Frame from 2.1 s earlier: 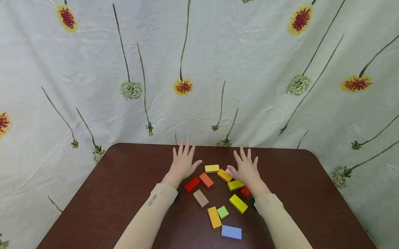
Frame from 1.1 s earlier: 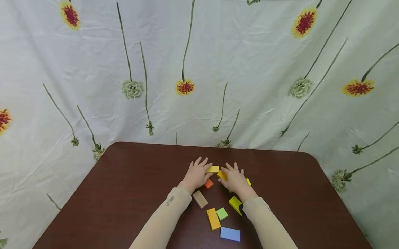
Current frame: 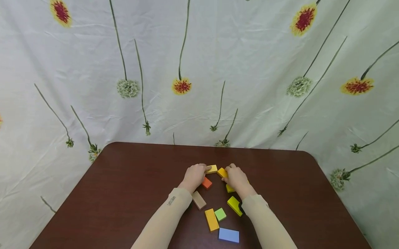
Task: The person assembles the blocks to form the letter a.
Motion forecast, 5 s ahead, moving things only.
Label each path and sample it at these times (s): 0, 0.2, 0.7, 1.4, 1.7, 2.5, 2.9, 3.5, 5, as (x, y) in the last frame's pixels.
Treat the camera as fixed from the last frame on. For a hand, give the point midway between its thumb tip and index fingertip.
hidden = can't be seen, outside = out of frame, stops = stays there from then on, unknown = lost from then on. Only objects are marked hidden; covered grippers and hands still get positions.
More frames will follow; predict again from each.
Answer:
right hand: (216, 174) (215, 173) (216, 172) (221, 167) (225, 172) (228, 187) (228, 188) (230, 187) (228, 184)

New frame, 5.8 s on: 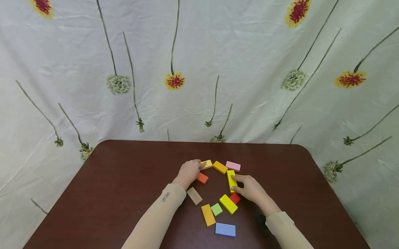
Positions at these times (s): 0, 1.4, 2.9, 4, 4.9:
short bright yellow block: (228, 204) (230, 204) (221, 192) stops
left hand: (196, 165) (220, 201) (211, 193) (206, 183) (192, 177)

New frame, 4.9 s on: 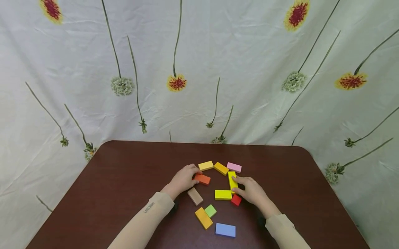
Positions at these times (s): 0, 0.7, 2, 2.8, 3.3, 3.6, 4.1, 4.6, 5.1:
red-orange block: (202, 179) (205, 186) (207, 194) stops
left hand: (193, 178) (195, 185) (196, 195) stops

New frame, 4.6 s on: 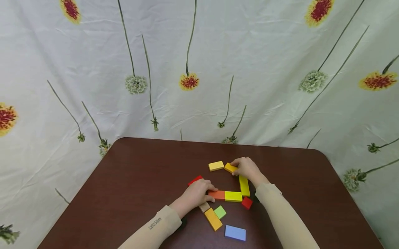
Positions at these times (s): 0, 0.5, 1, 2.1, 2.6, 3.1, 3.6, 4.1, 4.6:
right hand: (223, 169) (223, 168) (222, 167) (222, 169) (220, 167) (210, 163) (207, 166) stops

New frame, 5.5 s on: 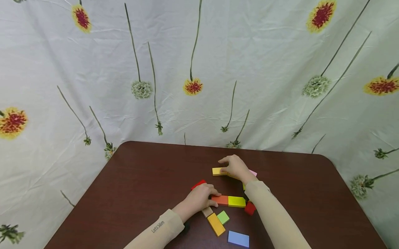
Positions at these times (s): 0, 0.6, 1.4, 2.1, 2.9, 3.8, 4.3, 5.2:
pink block: (252, 173) (252, 173) (251, 172) (266, 189) (258, 226) (255, 229) stops
right hand: (212, 166) (236, 164) (244, 173) (259, 192) (250, 229) (243, 208) stops

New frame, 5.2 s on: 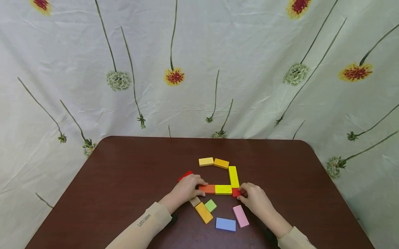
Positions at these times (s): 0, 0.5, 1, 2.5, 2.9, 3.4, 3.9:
pink block: (241, 216) (240, 217) (239, 213) (238, 206) stops
left hand: (199, 190) (199, 189) (199, 190) (199, 190) (199, 189) (199, 189) (192, 179)
right hand: (230, 195) (232, 215) (230, 216) (231, 203) (229, 192) (228, 193) unknown

